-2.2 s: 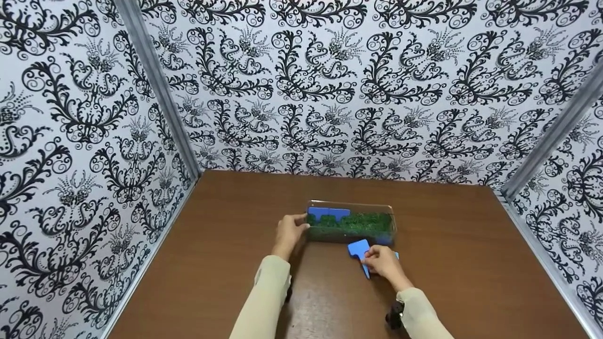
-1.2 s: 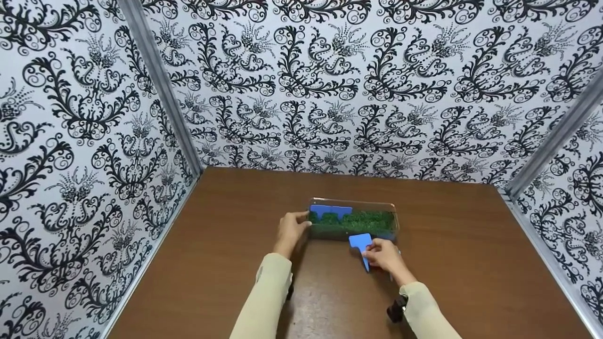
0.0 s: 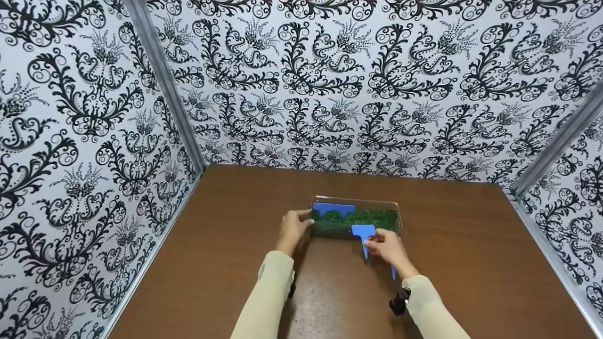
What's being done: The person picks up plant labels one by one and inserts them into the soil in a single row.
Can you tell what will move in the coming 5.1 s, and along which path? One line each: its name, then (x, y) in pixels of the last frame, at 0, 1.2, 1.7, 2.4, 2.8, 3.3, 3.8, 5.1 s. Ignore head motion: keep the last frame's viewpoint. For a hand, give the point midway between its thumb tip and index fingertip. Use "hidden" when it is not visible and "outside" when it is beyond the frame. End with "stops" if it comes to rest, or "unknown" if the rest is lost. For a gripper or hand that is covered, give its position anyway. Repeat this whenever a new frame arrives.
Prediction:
blue T-shaped plant label: (364, 233) (366, 226) (366, 222) (367, 215) (368, 212) (368, 205) stops
right hand: (369, 246) (369, 237) (370, 235) (372, 227) (373, 223) (372, 217) (370, 213) (367, 213)

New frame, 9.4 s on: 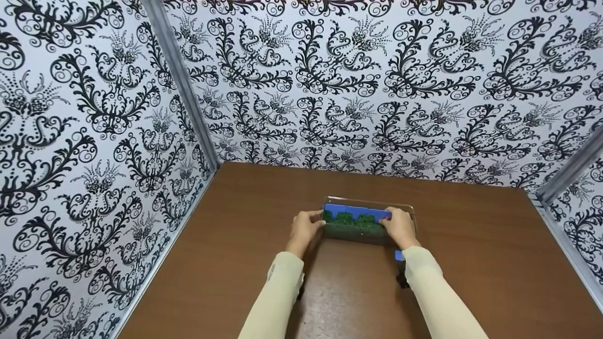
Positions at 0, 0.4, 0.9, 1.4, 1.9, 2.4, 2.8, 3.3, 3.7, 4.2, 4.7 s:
right hand: (383, 219) (382, 218) (384, 217) (386, 217) (387, 217) (386, 215) (388, 217) (391, 217) (394, 218) stops

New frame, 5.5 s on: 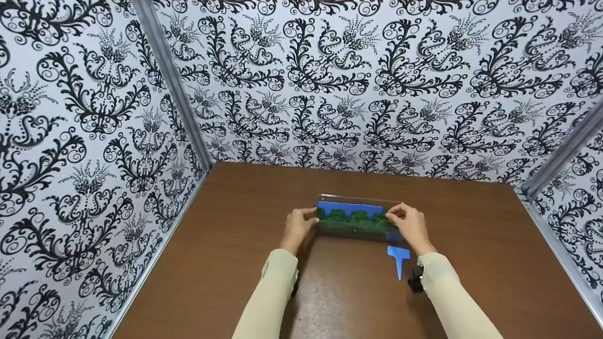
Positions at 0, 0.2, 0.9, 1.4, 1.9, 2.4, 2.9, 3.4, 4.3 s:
right hand: (389, 216) (389, 217) (391, 217) (393, 217) (395, 218) (397, 219) (399, 222) (400, 224) (402, 231)

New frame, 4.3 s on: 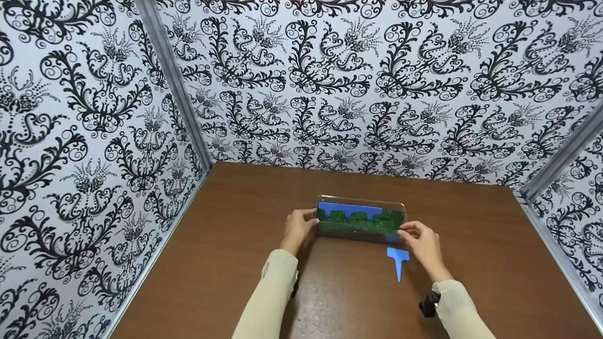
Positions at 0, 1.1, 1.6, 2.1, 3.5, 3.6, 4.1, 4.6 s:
right hand: (401, 233) (401, 239) (401, 241) (401, 243) (401, 248) stops

